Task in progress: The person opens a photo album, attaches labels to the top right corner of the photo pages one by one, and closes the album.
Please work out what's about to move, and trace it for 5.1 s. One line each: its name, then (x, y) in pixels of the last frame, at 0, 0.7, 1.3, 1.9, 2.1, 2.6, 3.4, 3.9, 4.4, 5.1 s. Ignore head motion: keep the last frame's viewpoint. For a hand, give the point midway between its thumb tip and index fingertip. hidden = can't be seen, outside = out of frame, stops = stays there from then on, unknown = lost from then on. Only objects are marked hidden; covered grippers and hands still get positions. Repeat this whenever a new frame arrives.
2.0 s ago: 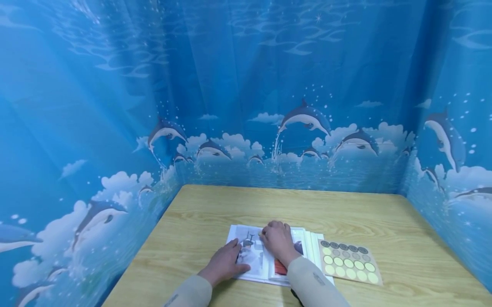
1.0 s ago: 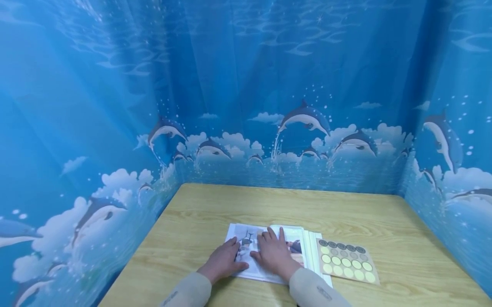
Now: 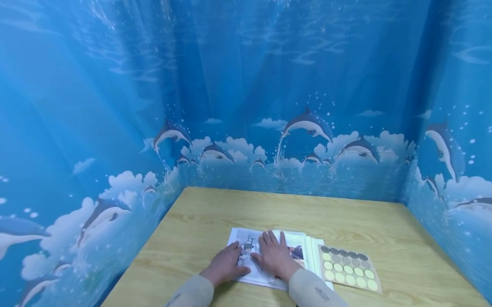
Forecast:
right hand: (255, 247) (258, 244) (253, 243) (255, 247) (258, 248) (259, 245) (256, 248) (260, 250) (268, 252) (285, 256)

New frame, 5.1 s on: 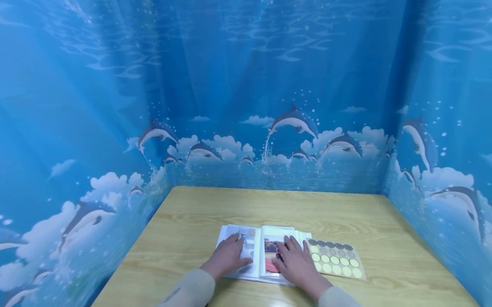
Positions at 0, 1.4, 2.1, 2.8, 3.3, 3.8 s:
left hand: (247, 250) (296, 250) (311, 255) (314, 257) stops
right hand: (274, 251) (328, 248) (354, 251) (354, 258) (357, 257) (360, 260)

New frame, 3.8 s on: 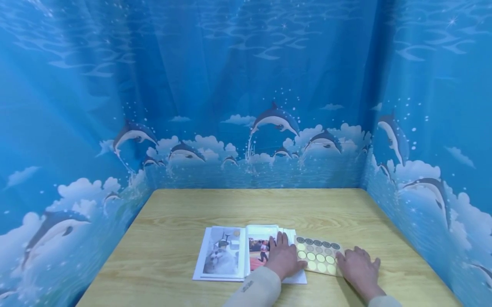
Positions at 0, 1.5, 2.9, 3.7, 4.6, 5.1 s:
sheet of round gold stickers: (318, 257) (313, 236) (303, 238) (295, 237) (290, 241) (290, 241)
left hand: (300, 255) (299, 229) (289, 234) stops
right hand: (342, 253) (332, 234) (325, 233) (294, 232) (291, 234) (290, 234)

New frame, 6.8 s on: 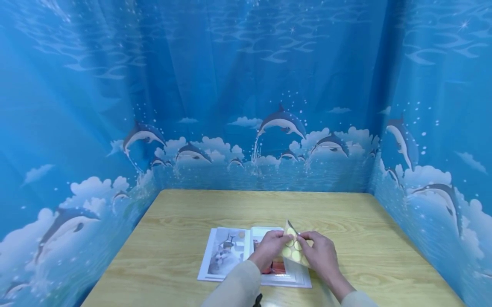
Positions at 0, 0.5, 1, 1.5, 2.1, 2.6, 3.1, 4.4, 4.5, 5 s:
sheet of round gold stickers: (297, 246) (299, 247) (303, 249) (306, 255) (316, 256) (330, 259) stops
round gold sticker: hidden (302, 235) (306, 235) (312, 232) (315, 233) (314, 233) (310, 235) (288, 234) (286, 233) (283, 229)
left hand: (293, 239) (289, 237) (289, 242) (289, 244) (296, 246) (305, 251) (294, 242) (267, 259) stops
right hand: (298, 238) (302, 237) (307, 235) (316, 231) (318, 232) (319, 233) (313, 234) (291, 232) (288, 232) (285, 227)

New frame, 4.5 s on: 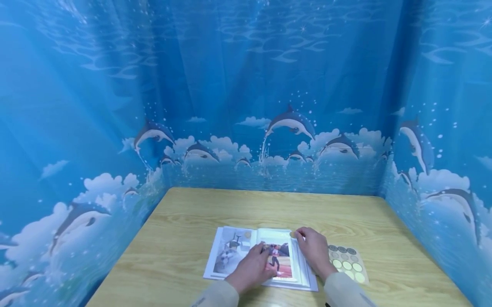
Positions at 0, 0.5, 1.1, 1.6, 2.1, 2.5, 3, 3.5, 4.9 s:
right hand: (295, 234) (291, 229) (287, 230) (284, 238) (280, 243) (281, 244) (277, 242) (282, 245) (277, 245)

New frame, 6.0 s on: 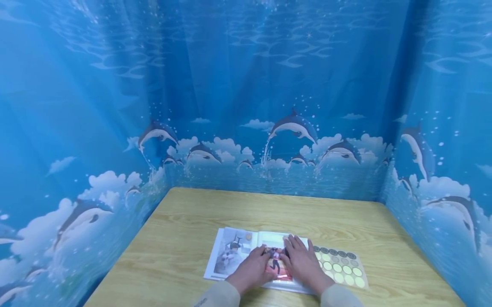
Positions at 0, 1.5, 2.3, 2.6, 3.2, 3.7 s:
right hand: (282, 247) (295, 256) (295, 256) (292, 254) (288, 248) (285, 244)

